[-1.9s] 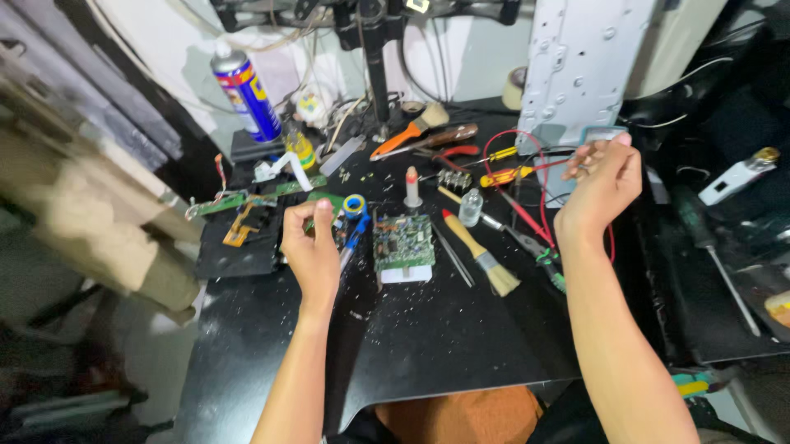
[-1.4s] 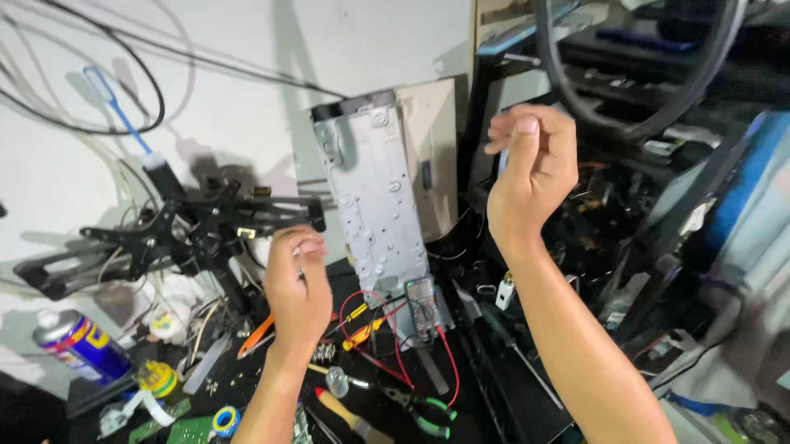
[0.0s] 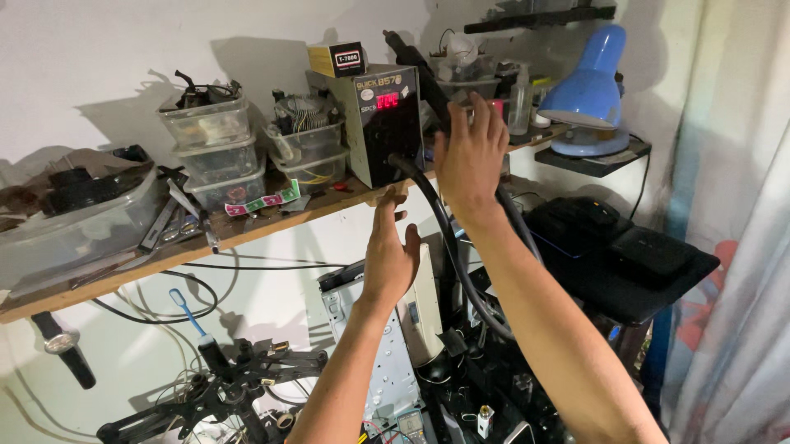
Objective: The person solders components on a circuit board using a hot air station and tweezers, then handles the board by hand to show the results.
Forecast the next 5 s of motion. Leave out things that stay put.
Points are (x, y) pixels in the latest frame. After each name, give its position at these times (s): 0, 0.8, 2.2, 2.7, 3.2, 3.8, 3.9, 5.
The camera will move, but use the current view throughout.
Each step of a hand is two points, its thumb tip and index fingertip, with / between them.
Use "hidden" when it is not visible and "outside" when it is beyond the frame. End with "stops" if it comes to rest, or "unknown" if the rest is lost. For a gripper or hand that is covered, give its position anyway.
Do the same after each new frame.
black hot air gun handpiece: (431, 89) (416, 100) (536, 125) (589, 137) (540, 144) (501, 135) (497, 132) (462, 148)
left hand: (413, 228)/(396, 187) (393, 191)/(389, 169) (471, 202)/(480, 192) (395, 207)/(400, 202) (411, 217)/(411, 204) (398, 231)/(400, 204) (396, 232)/(398, 202) (377, 246)/(376, 214)
right hand: (442, 129)/(455, 105) (426, 181)/(434, 163) (590, 141)/(577, 123) (663, 130)/(672, 96) (585, 117)/(603, 76) (526, 101)/(548, 61) (521, 101)/(544, 60) (481, 111)/(495, 76)

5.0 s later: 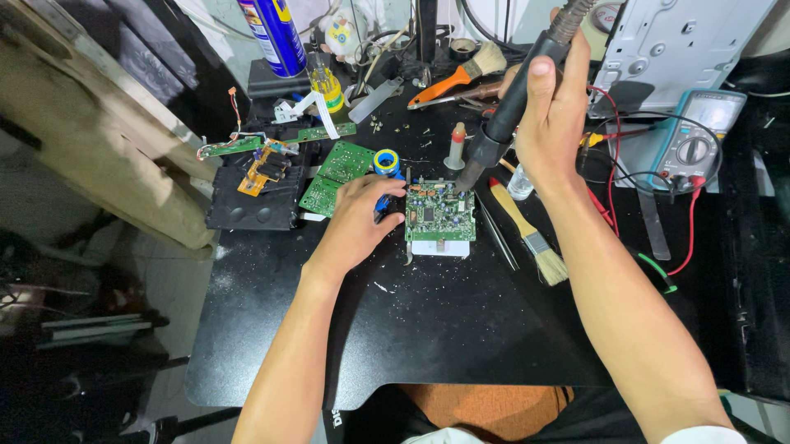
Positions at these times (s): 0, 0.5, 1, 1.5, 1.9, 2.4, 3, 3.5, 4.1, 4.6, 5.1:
black hot air gun handpiece: (510, 111) (516, 110) (517, 108) (526, 102) (527, 108) (529, 109) (535, 102) (561, 94) (557, 93) (562, 92) (538, 117)
metal tweezers: (496, 234) (496, 234) (496, 234) (496, 234) (500, 223) (509, 231) (504, 230) (494, 226) (460, 218) (364, 159) (367, 169)
left hand: (400, 218)/(401, 183) (406, 226)/(404, 205) (402, 206)/(410, 194) (502, 280)/(516, 255) (522, 275)/(507, 268) (491, 278)/(501, 252) (484, 273)/(488, 243) (443, 247)/(456, 221) (423, 227)/(428, 222) (383, 184)/(371, 152) (387, 176)/(384, 163)
right hand: (542, 65)/(561, 22) (552, 63)/(568, 18) (555, 62)/(570, 21) (570, 57)/(583, 14) (568, 52)/(581, 15) (567, 56)/(581, 7) (580, 54)/(597, 12) (625, 48)/(635, 12) (625, 52)/(639, 11) (638, 64)/(657, 23) (611, 96)/(618, 58)

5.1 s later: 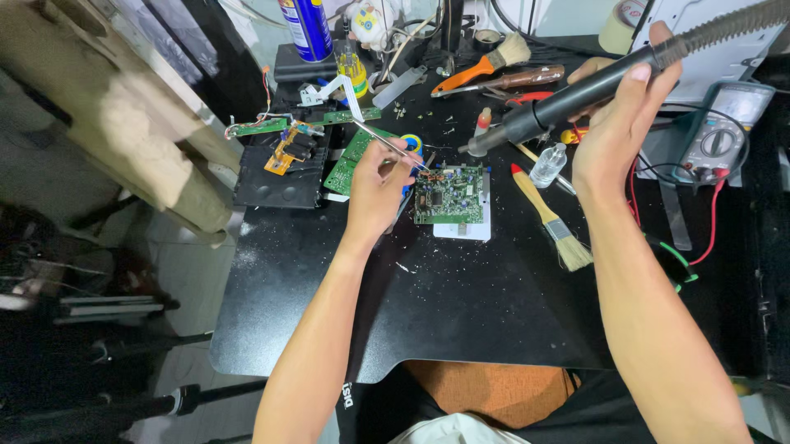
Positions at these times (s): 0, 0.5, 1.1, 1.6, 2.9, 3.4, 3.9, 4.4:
black hot air gun handpiece: (565, 101) (565, 89) (549, 108) (556, 106) (557, 102) (556, 102) (558, 102) (547, 108)
metal tweezers: (391, 147) (373, 136) (410, 156) (420, 159) stops
left hand: (407, 158)/(404, 144) (382, 138)/(386, 135) (421, 158)/(392, 140) (435, 162)/(406, 147) (439, 165)/(411, 148) (438, 167)/(412, 138) stops
right hand: (644, 81)/(653, 42) (616, 78)/(660, 40) (573, 84)/(645, 43) (591, 79)/(657, 38) (587, 80)/(656, 40) (588, 77)/(655, 42) (589, 78)/(658, 42) (577, 83)/(641, 43)

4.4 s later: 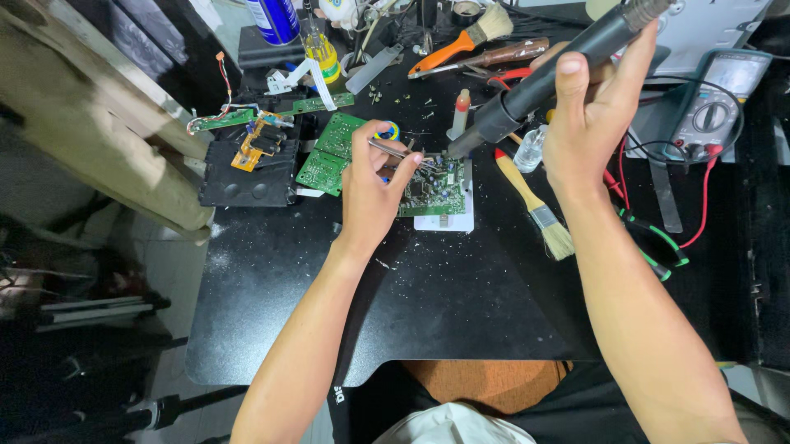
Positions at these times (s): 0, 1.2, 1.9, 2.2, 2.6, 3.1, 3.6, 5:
black hot air gun handpiece: (535, 88) (533, 87) (532, 86) (542, 83) (589, 64) (582, 67) (580, 65) (542, 87)
right hand: (567, 58)/(638, 9) (563, 61)/(642, 12) (565, 59)/(644, 12) (579, 69)/(652, 23) (651, 62)/(721, 29) (648, 62)/(718, 28) (641, 66)/(710, 24) (577, 67)/(656, 14)

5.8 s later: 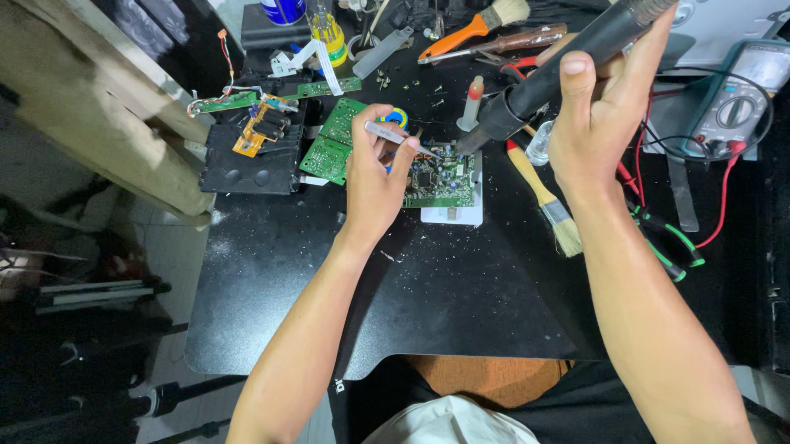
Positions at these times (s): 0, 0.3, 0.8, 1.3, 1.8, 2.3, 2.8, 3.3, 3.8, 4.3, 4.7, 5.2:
left hand: (415, 143)/(387, 109) (414, 144)/(388, 110) (414, 143)/(389, 110) (415, 144)/(388, 111) (414, 141)/(386, 109) (418, 144)/(395, 113) (421, 147)/(399, 118) stops

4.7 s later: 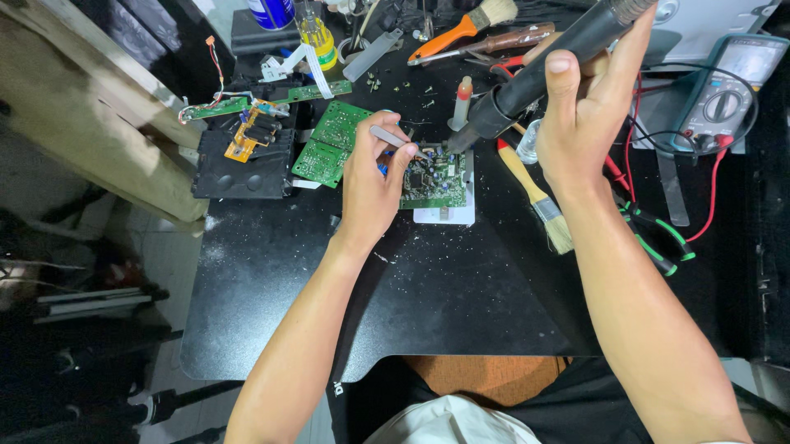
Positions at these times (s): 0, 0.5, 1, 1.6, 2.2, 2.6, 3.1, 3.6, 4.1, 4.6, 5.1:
right hand: (553, 64)/(640, 4) (556, 62)/(642, 4) (539, 65)/(624, 7) (545, 60)/(628, 1) stops

